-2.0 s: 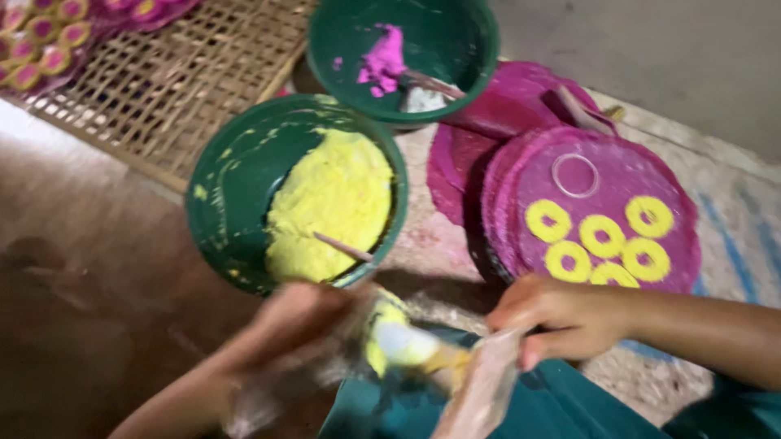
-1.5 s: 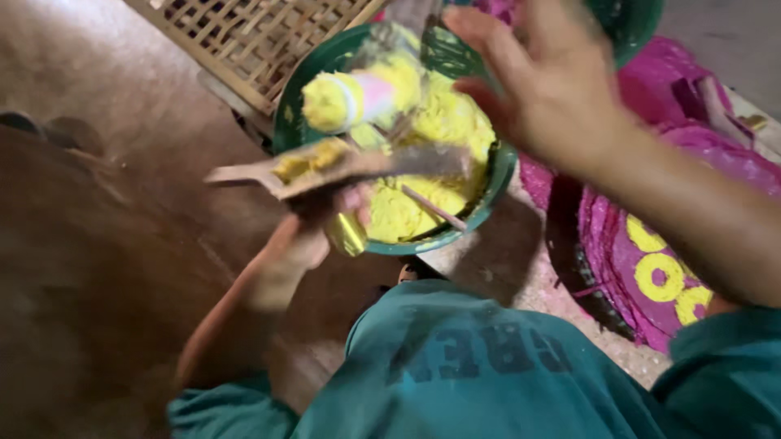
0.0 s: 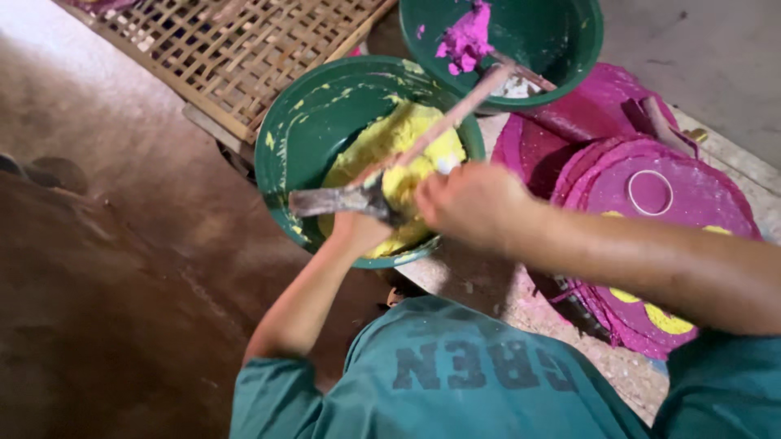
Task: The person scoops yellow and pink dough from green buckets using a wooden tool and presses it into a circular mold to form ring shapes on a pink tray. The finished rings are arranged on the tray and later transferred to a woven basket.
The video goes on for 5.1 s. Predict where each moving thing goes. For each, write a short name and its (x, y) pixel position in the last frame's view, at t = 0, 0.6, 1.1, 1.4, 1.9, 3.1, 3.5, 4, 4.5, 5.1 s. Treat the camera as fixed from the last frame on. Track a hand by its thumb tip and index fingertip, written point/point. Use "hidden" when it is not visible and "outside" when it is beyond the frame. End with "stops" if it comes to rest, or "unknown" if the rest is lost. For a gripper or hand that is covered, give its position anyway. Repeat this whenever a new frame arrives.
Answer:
wooden press with brass barrel for yellow dough: (376, 193) (382, 202) (363, 194) (323, 165) (319, 149) (645, 341) (699, 333) outside (768, 348) (684, 303)
thin white ring mold: (649, 193) (649, 193) (649, 193) (649, 193) (649, 193) (649, 193) (649, 193) (649, 193) (606, 232) (609, 248)
wooden spatula for yellow dough: (415, 195) (417, 207) (406, 196) (400, 140) (388, 163) (369, 212) stops
round pink tray: (665, 238) (665, 238) (665, 238) (665, 238) (665, 238) (665, 238) (665, 238) (622, 256) (655, 258) (674, 254)
left hand: (413, 212)/(404, 162) (398, 213)/(394, 164) (376, 198)/(377, 151) (350, 162)/(321, 130) (347, 156)/(314, 111) (643, 367)/(656, 337) (660, 315)/(692, 286) (550, 202)/(545, 188) (579, 253)/(589, 238) (619, 200)/(642, 208)
right hand: (450, 207)/(445, 192) (461, 220)/(456, 208) (453, 214)/(440, 194) (452, 190)/(434, 152) (421, 189)/(414, 166) (671, 378)/(702, 354) (710, 420)/(682, 356) (733, 424)/(729, 384) (713, 400)/(710, 360) (735, 368)/(650, 344)

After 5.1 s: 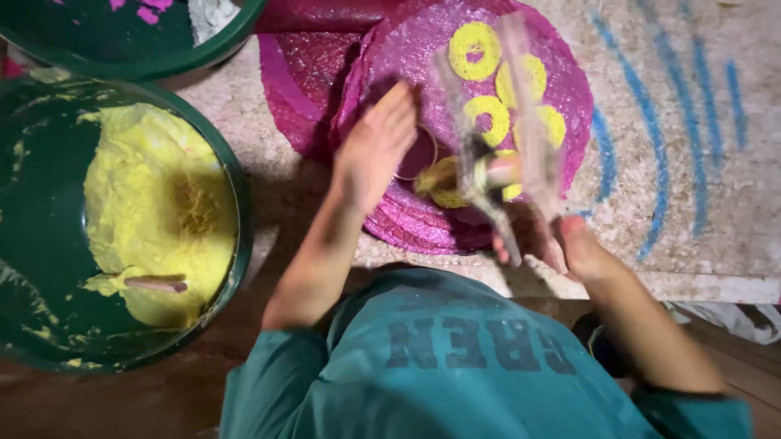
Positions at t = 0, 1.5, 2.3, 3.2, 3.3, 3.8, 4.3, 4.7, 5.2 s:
wooden press with brass barrel for yellow dough: (503, 168) (430, 131) (577, 81) (500, 100) (486, 80) (469, 71) (445, 67) (599, 65) (647, 121)
thin white ring mold: (415, 151) (415, 151) (417, 144) (441, 102) (441, 102) (441, 102) (441, 102) (442, 96) (447, 92)
left hand: (371, 107)/(413, 87) (310, 48)/(336, 57) (412, 176)/(412, 94) outside outside outside/(379, 16) outside/(364, 5) (447, 98)/(435, 32) (444, 127)/(432, 48)
right hand: (560, 223)/(498, 222) (473, 145)/(486, 177) (640, 136)/(565, 122) (549, 118)/(529, 163) (534, 96)/(527, 145) (506, 82)/(523, 112) (485, 80)/(498, 110) (641, 96)/(606, 136) (677, 173)/(612, 179)

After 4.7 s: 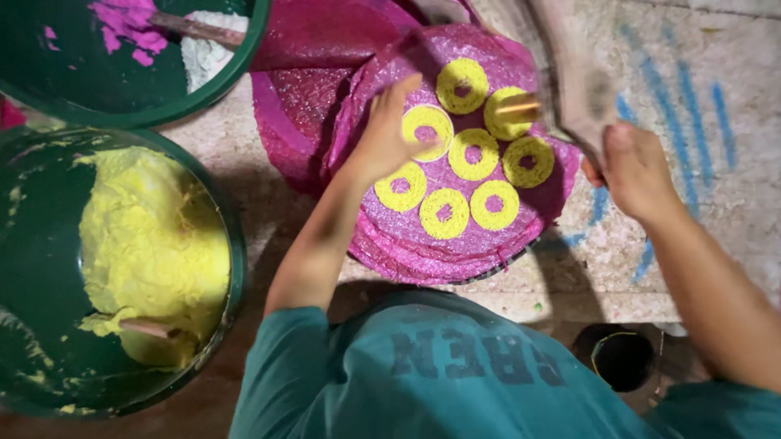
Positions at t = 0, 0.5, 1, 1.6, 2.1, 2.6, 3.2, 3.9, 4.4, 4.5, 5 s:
wooden press with brass barrel for yellow dough: (574, 98) (625, 146) (655, 154) (628, 139) (643, 189) (664, 191) (402, 382) outside outside outside outside
thin white ring mold: (426, 133) (431, 129) (317, 179) (364, 156) (398, 90) (400, 84) (372, 73) stops
wooden spatula for yellow dough: (143, 327) (143, 327) (143, 327) (143, 327) (143, 327) (143, 327) (143, 327) (123, 324) (108, 323) (116, 298) (97, 295)
left hand: (432, 133)/(417, 73) (432, 159)/(415, 88) (337, 213)/(293, 152) (374, 187)/(334, 127) (396, 117)/(384, 41) (376, 68)/(374, 57) (419, 405)/(458, 354) outside outside outside outside
right hand: (614, 125)/(587, 162) (659, 196)/(598, 202) (635, 191)/(628, 204) (610, 168)/(633, 180) (620, 226)/(636, 235) (638, 228)/(646, 238) (480, 387)/(480, 328) outside (121, 340)/(115, 317) (115, 314)/(119, 302) (102, 309)/(112, 299)

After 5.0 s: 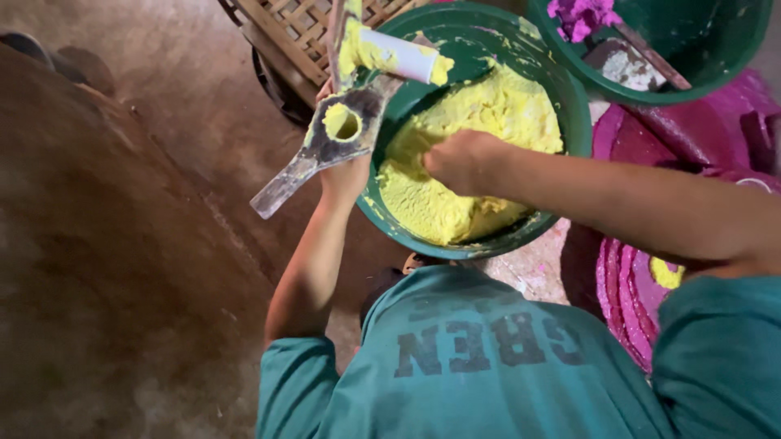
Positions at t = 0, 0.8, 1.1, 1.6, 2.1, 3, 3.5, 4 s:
wooden press with brass barrel for yellow dough: (342, 110) (450, 172) (432, 168) (419, 164) (432, 177) (390, 106) (536, 190) (672, 379)
wooden spatula for yellow dough: (425, 156) (510, 161) (518, 188) (529, 186) (477, 184) (435, 147) (427, 157) (419, 167)
left hand: (375, 115)/(356, 90) (472, 194)/(473, 148) (455, 194)/(454, 149) (442, 180)/(447, 138) (455, 186)/(457, 133) (417, 112)/(397, 53) (508, 240)/(532, 211) (648, 369)/(660, 345)
right hand: (447, 171)/(451, 170) (570, 193)/(542, 169) (604, 225)/(580, 199) (627, 219)/(609, 199) (540, 213)/(531, 195) (489, 198)/(484, 172) (687, 208)/(651, 124) outside

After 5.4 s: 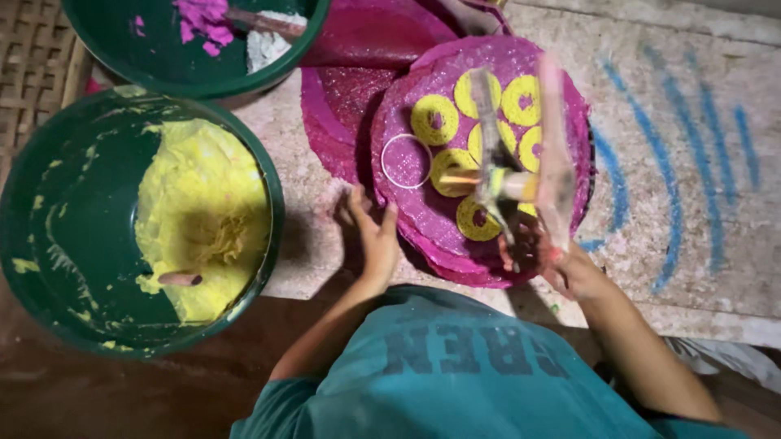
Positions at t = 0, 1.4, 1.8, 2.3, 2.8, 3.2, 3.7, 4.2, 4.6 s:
wooden press with brass barrel for yellow dough: (512, 185) (427, 133) (431, 154) (646, 120) (722, 204) (671, 190) (667, 201) stops
wooden press with brass barrel for pink dough: (476, 15) (476, 15) (476, 15) (476, 15) (476, 15) (476, 15) (484, 24) outside (439, 183)
thin white ring mold: (406, 161) (406, 161) (406, 161) (403, 169) (410, 164) (353, 212) (345, 249) (358, 249) (354, 272)
left hand: (393, 200)/(361, 180) (323, 48)/(344, 58) (335, 80)/(350, 86) (407, 195)/(387, 125) (412, 195)/(389, 133) (366, 240)/(318, 187) (362, 270)/(327, 227) (384, 251)/(349, 208) (364, 106)/(380, 78)
right hand: (558, 252)/(509, 218) (472, 160)/(469, 169) (476, 168)/(479, 199) (693, 187)/(636, 159) (695, 234)/(685, 233) (651, 224)/(697, 233) (508, 45)/(524, 17) outside (494, 213)/(488, 218)

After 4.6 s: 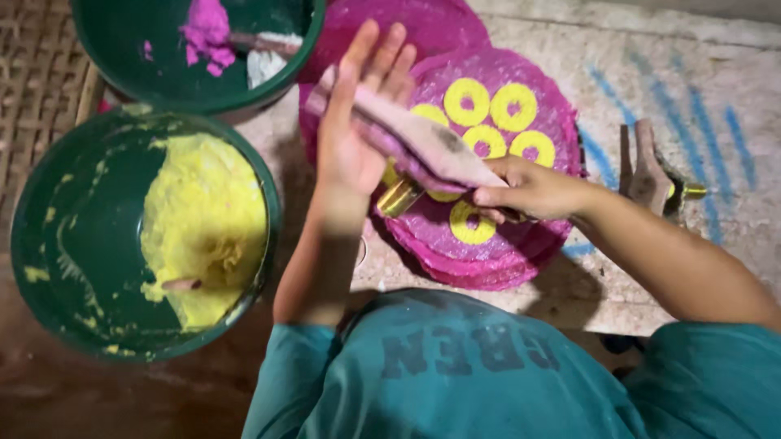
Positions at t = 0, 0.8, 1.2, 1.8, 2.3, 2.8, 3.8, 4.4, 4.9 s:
wooden press with brass barrel for pink dough: (427, 152) (423, 123) (450, 88) (454, 75) (476, 64) (349, 385) (110, 150) (69, 10) (59, 15)
wooden spatula for pink dough: (264, 43) (264, 43) (264, 43) (264, 43) (264, 43) (264, 43) (264, 43) (223, 51) (220, 55)
left hand: (355, 74)/(370, 52) (350, 62)/(360, 86) (378, 17)/(386, 43) (390, 3)/(396, 29) (412, 84)/(395, 79) (398, 320)/(420, 301) (161, 202)/(159, 187) (122, 37)/(55, 15) (107, 27)/(43, 2)
right hand: (480, 183)/(476, 193) (454, 137)/(458, 153) (486, 103)/(492, 127) (483, 90)/(491, 110) (504, 90)/(501, 111) (444, 357)/(450, 272) outside (243, 64)/(242, 48) (240, 68)/(238, 61)

